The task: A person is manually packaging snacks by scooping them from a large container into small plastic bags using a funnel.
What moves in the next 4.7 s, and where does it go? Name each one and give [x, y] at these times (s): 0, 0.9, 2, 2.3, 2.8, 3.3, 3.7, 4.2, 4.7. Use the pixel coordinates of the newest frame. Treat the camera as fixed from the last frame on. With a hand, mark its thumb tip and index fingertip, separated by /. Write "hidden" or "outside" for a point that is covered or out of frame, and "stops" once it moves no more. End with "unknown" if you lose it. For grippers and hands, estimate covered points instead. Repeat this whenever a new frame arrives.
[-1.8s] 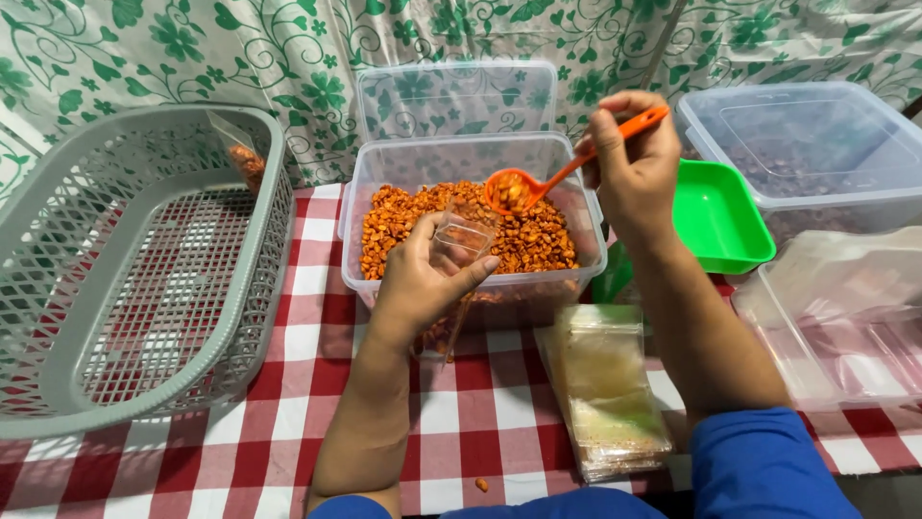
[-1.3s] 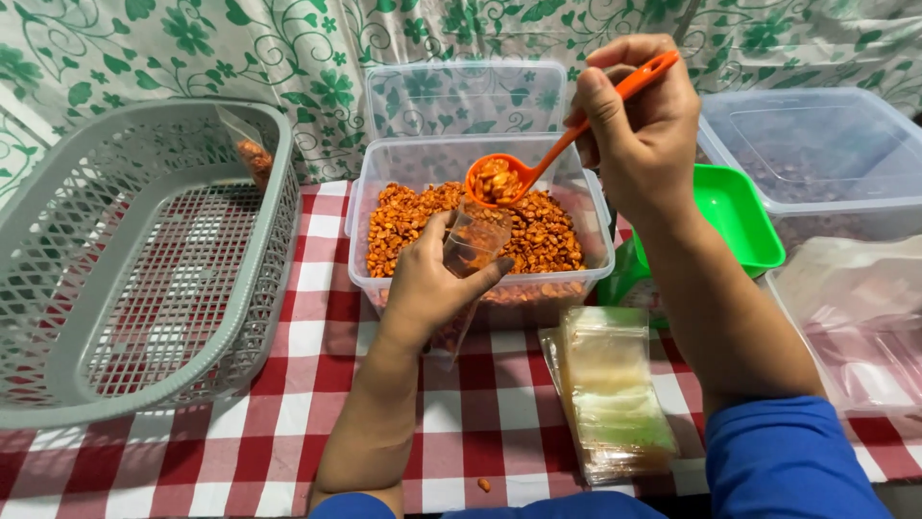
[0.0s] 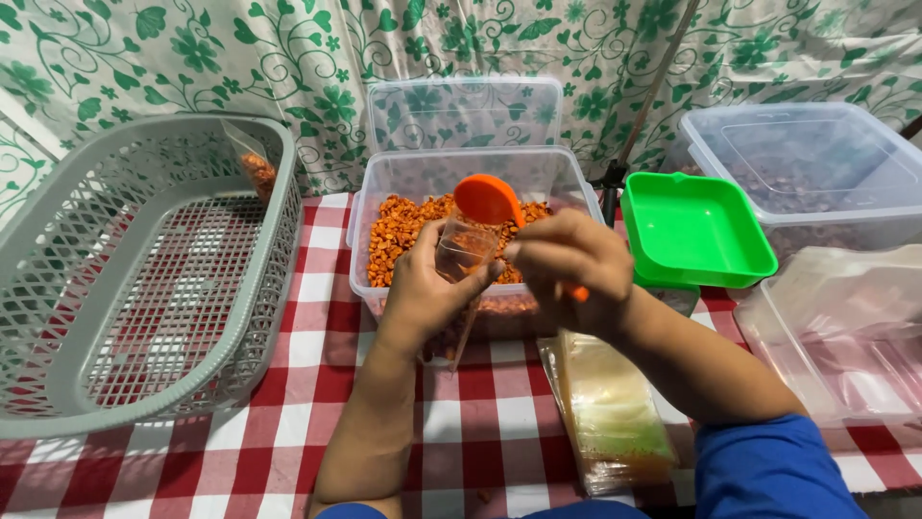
orange plastic scoop: [516, 219] [494, 210] [519, 217] [524, 211] [543, 171] [541, 175] [520, 201] [491, 236] [541, 157]
right hand: [520, 269]/[507, 258] [471, 220]/[458, 210] [538, 161]/[537, 153] [546, 155]/[551, 146] [580, 112]/[592, 108] [575, 111]/[592, 103] [539, 164]/[552, 146] [486, 276]/[481, 278] [553, 164]/[538, 146]

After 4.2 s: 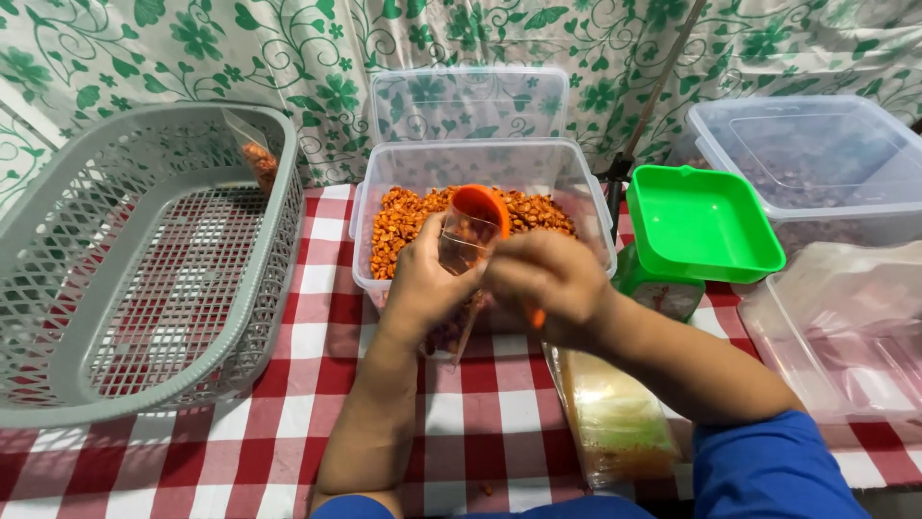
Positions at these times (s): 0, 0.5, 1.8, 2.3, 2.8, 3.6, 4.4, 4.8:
orange plastic scoop: [498, 228] [549, 147] [466, 222] [513, 167] [406, 180] hidden [403, 191] [406, 183]
right hand: [493, 269]/[488, 271] [562, 155]/[546, 136] [488, 245]/[490, 247] [535, 190]/[533, 189] [409, 216]/[404, 214] [506, 250]/[504, 248] [415, 208]/[421, 207] [494, 245]/[497, 245]

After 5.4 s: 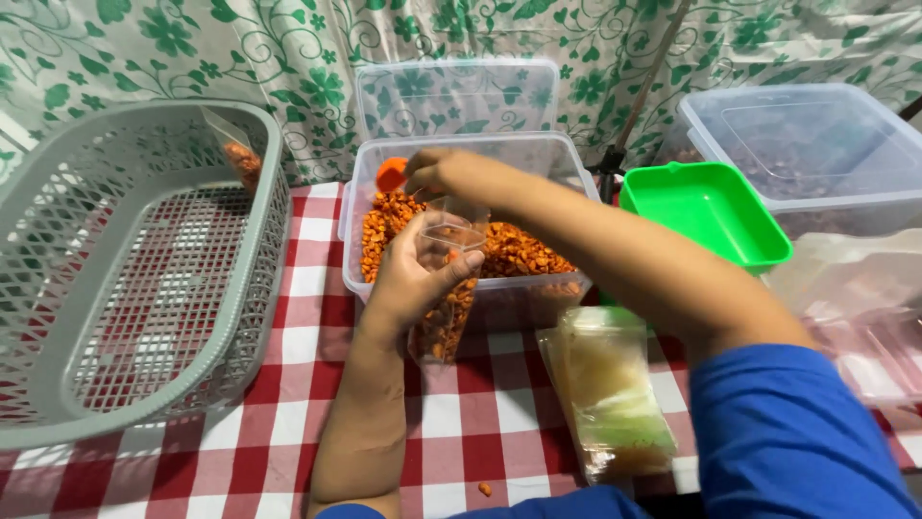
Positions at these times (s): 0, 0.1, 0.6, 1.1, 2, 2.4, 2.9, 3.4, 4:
orange plastic scoop: [401, 176] [389, 182] hidden hidden hidden [506, 197] [522, 176] [546, 134] [489, 126]
small clear zip bag of snacks: [447, 291] [447, 291] [447, 292] [443, 286] [443, 288] [446, 287] [448, 289] [449, 282] [462, 266]
left hand: [485, 254]/[463, 219] [483, 256]/[460, 220] [484, 257]/[460, 217] [481, 255]/[461, 219] [480, 252]/[459, 215] [484, 253]/[464, 216] [486, 257]/[465, 223] [488, 255]/[458, 213] [513, 218]/[477, 198]
right hand: [416, 206]/[410, 198] [395, 211]/[388, 205] [429, 242]/[435, 241] [500, 240]/[498, 240] [466, 254]/[463, 254] [486, 213]/[491, 216] [536, 122]/[532, 125] [574, 44]/[572, 43] [450, 85]/[440, 66]

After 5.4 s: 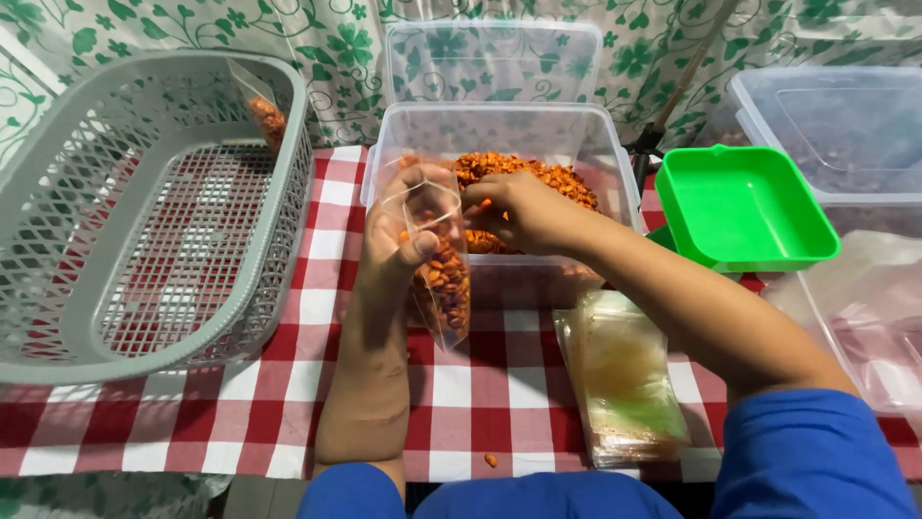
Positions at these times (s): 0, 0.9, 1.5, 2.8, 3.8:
orange plastic scoop: [480, 208] [560, 141] [558, 74] [572, 174] [583, 178]
small clear zip bag of snacks: [439, 262] [455, 264] [481, 224] [465, 150] [468, 120]
left hand: [439, 240]/[448, 172] [479, 234]/[465, 191] [531, 199]/[475, 158] [529, 113]/[480, 86] [481, 58]/[428, 18]
right hand: [466, 220]/[462, 216] [573, 77]/[571, 79] outside [576, 165]/[573, 150] [590, 178]/[589, 167]

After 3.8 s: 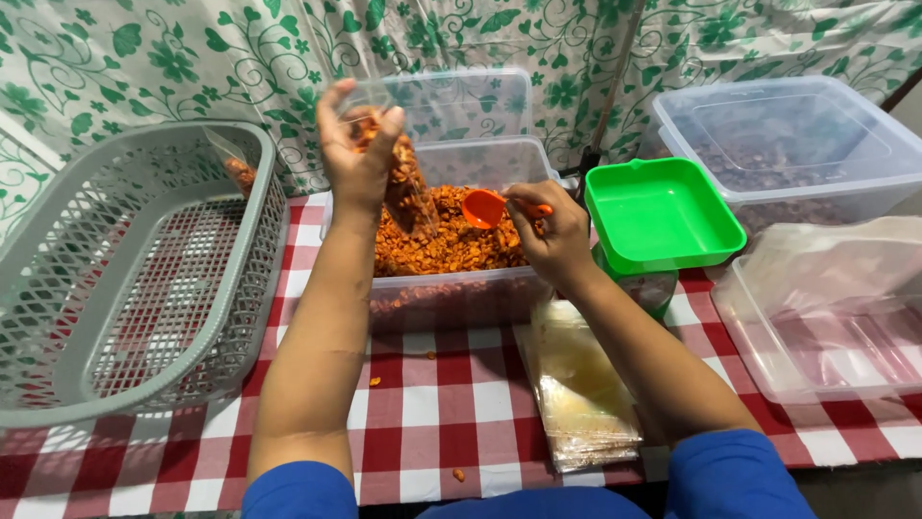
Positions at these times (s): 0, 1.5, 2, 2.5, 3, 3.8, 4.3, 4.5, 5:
orange plastic scoop: [504, 205] [508, 252] stops
small clear zip bag of snacks: [393, 166] hidden [692, 185] [702, 181] stops
right hand: [510, 205]/[507, 195] [695, 348]/[716, 320] [707, 320]/[753, 288] [640, 299]/[666, 253] [633, 307]/[666, 257] [624, 304]/[676, 253] [640, 318]/[683, 277] [654, 329]/[685, 298] [650, 334]/[675, 322]

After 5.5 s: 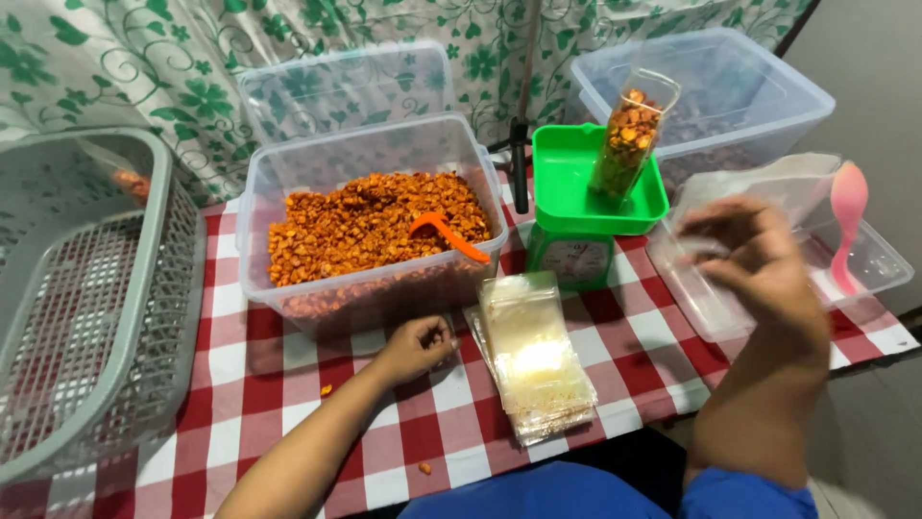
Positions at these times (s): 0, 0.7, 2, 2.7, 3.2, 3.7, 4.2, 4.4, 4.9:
small clear zip bag of snacks: [631, 140] [637, 141] [443, 354] [442, 340] [446, 339] [442, 339] stops
left hand: [457, 344]/[445, 348] [469, 370]/[455, 367] [456, 378]/[456, 325] [447, 383]/[443, 354] [450, 377]/[440, 321] [442, 348]/[436, 330] [445, 347]/[437, 332] [440, 348]/[431, 330] [431, 342]/[429, 335]
right hand: [697, 267]/[714, 208] [600, 147]/[691, 77] [448, 380]/[419, 319] [453, 373]/[431, 318] [446, 363]/[444, 336] [444, 356]/[440, 324] [442, 352]/[440, 329] stops

